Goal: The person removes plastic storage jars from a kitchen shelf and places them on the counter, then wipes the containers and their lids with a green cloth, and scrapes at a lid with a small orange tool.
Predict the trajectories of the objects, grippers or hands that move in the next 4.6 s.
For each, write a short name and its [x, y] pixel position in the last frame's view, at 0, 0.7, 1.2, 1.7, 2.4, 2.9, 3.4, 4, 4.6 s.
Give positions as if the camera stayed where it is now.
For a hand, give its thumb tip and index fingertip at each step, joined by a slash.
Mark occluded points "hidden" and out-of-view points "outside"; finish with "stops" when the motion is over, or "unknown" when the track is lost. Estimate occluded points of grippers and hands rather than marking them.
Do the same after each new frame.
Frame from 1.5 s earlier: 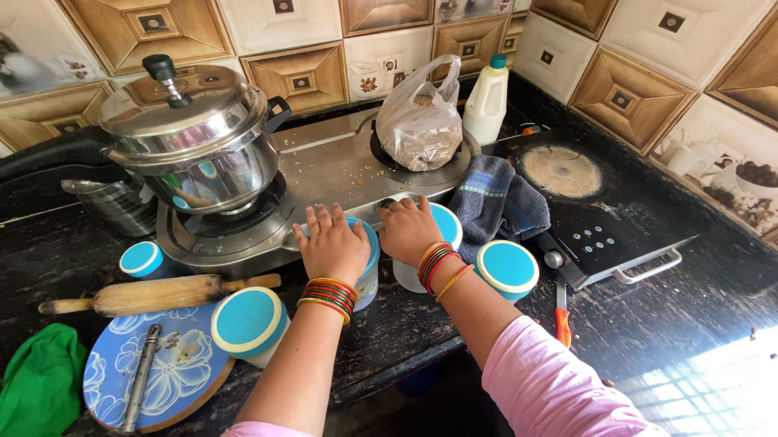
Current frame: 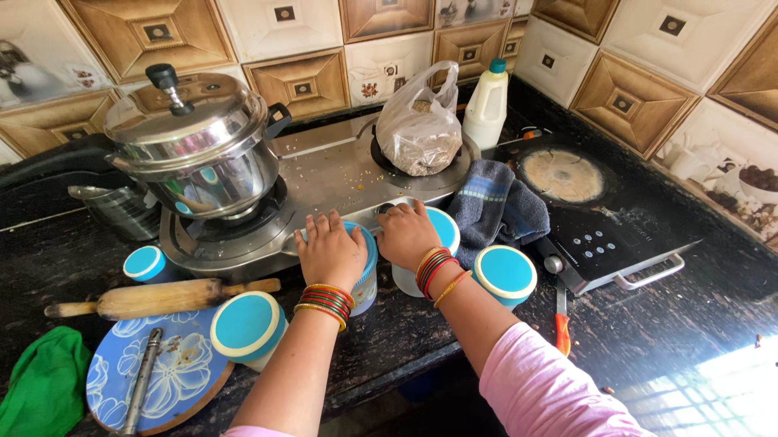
small yellow plastic container: hidden hidden outside outside outside outside [12, 369] [51, 386] [38, 394]
yellow plastic jar with teal-green lid: hidden hidden outside outside outside outside [49, 334] [119, 350] [132, 352]
left hand: [354, 228]/[330, 212] [347, 235]/[337, 221] [341, 228]/[339, 222] outside outside outside [6, 398]/outside [62, 420]/[7, 357] outside
right hand: [382, 233]/[382, 220] [377, 235]/[382, 226] [363, 232]/[378, 222] [196, 87]/[209, 43] outside outside [3, 392]/[51, 274] [117, 399]/[126, 320] outside

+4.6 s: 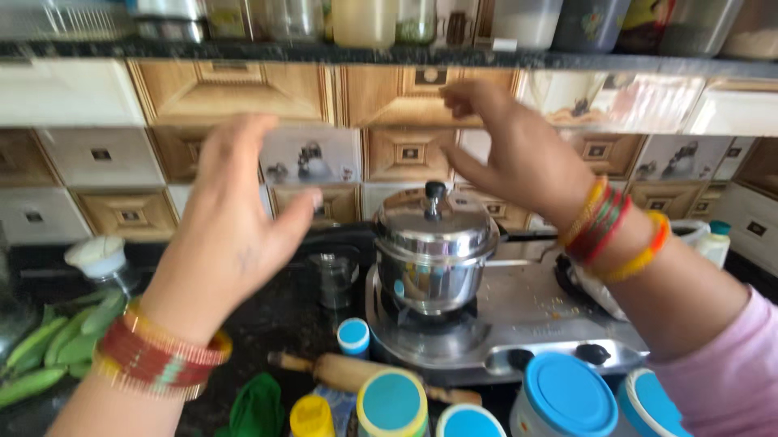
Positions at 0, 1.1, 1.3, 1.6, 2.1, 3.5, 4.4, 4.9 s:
empty glass jar with red lid: [295, 19] outside outside outside [403, 338] outside hidden hidden
pale yellowish plastic jar with blue lid: [363, 22] outside outside outside [578, 317] outside hidden hidden
red-lidded glass jar of green spice: [417, 22] [417, 22] [417, 22] [417, 22] [417, 22] [417, 22] [417, 22] outside
left hand: [307, 203]/[263, 127] [319, 11]/outside outside outside [456, 407]/[402, 272] outside [268, 70]/outside [272, 20]/outside
right hand: [446, 152]/[450, 93] outside outside outside [590, 373]/[631, 254] outside [426, 42]/outside [392, 29]/outside

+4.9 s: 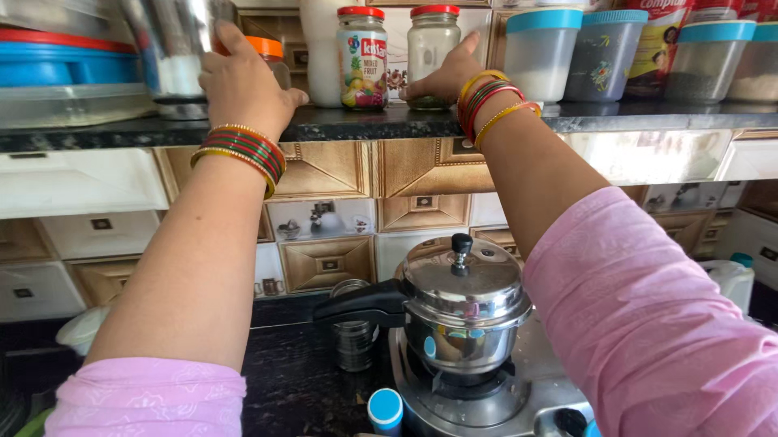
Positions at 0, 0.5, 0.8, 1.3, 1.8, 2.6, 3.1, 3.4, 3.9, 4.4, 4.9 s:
small jar with orange lid: [269, 68] [266, 87] [276, 81] [283, 254] outside outside outside outside stops
red-lidded glass jar of green spice: [432, 57] [408, 65] [411, 60] [466, 275] outside outside outside stops
steel canister with lid: [180, 51] [180, 51] [180, 51] [180, 51] [180, 51] [180, 51] [180, 51] [180, 51] [180, 51] [180, 51] [183, 36]
left hand: [300, 97]/[216, 23] [297, 105]/[207, 29] [304, 101]/[208, 14] [298, 268]/[242, 199] outside outside outside outside [274, 427]/[197, 319] [212, 99]/[100, 8] [239, 79]/outside
right hand: [408, 96]/[485, 28] [394, 81]/[477, 18] [396, 76]/[439, 39] [440, 300]/[507, 193] outside outside outside outside outside [351, 74]/[378, 10] [350, 73]/outside

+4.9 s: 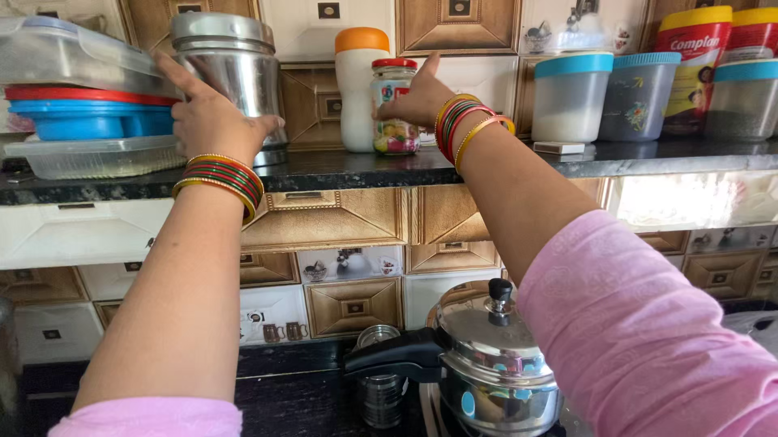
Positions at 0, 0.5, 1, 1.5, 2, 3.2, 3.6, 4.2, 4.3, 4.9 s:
Kissan jam jar with red lid: [394, 107] [387, 100] [419, 92] [319, 271] outside outside stops
steel canister with lid: [229, 87] [257, 83] [262, 76] [164, 253] outside outside stops
white bottle with orange cap: [359, 90] [359, 90] [359, 90] [359, 90] [359, 90] [359, 90] [359, 90] [356, 97] [353, 93] [315, 87]
left hand: [275, 124]/[152, 52] [292, 93]/[169, 44] [292, 93]/outside [190, 266]/outside outside outside [244, 195]/[202, 141] [271, 200]/[223, 161] [267, 199]/[223, 162] [261, 204]/[211, 163]
right hand: [378, 118]/[445, 50] [366, 98]/[427, 38] [383, 94]/[424, 19] [292, 271]/[295, 181] outside [182, 347]/[161, 275] unknown

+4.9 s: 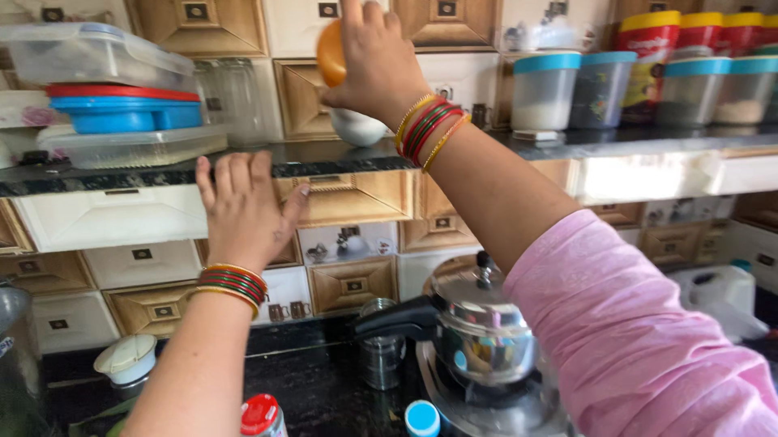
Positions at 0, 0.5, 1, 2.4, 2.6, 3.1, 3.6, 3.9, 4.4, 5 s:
white bottle with orange cap: [350, 85] [232, 278] outside hidden hidden hidden hidden hidden outside outside
matchbox: [536, 135] [536, 135] [536, 135] [536, 135] [536, 135] [525, 148] [523, 128] [505, 202] outside outside
left hand: [307, 192]/[264, 156] [282, 321]/[156, 230] outside outside/[312, 372] [388, 348]/[360, 281] [440, 243]/[422, 166] [438, 248]/[420, 170] [455, 246]/[427, 189] outside outside
right hand: [326, 96]/outside [201, 264]/[244, 202] outside/[190, 407] [373, 426]/[365, 392] [455, 337]/[445, 318] [522, 145]/[545, 130] [523, 133]/[548, 106] [507, 220]/[544, 149] outside/[408, 435] outside

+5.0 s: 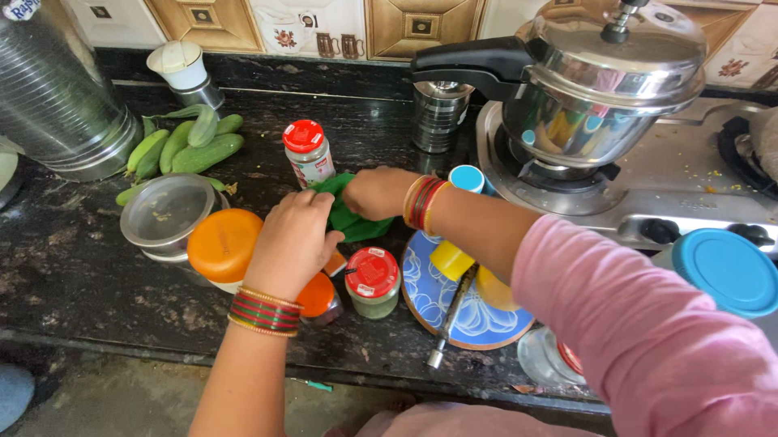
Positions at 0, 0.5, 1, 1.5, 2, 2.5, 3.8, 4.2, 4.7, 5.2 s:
green cloth: [350, 212] [346, 216] [363, 228] [356, 210] [500, 80] outside outside outside outside outside
left hand: [333, 235]/[327, 205] [315, 197]/[307, 207] [379, 189]/[341, 175] [352, 184]/[341, 184] outside/[459, 13] outside outside outside outside outside
right hand: [363, 212]/[357, 209] [351, 199]/[352, 197] [412, 73]/[404, 81] [504, 208]/[495, 209] [595, 224]/[583, 198] outside outside outside outside outside

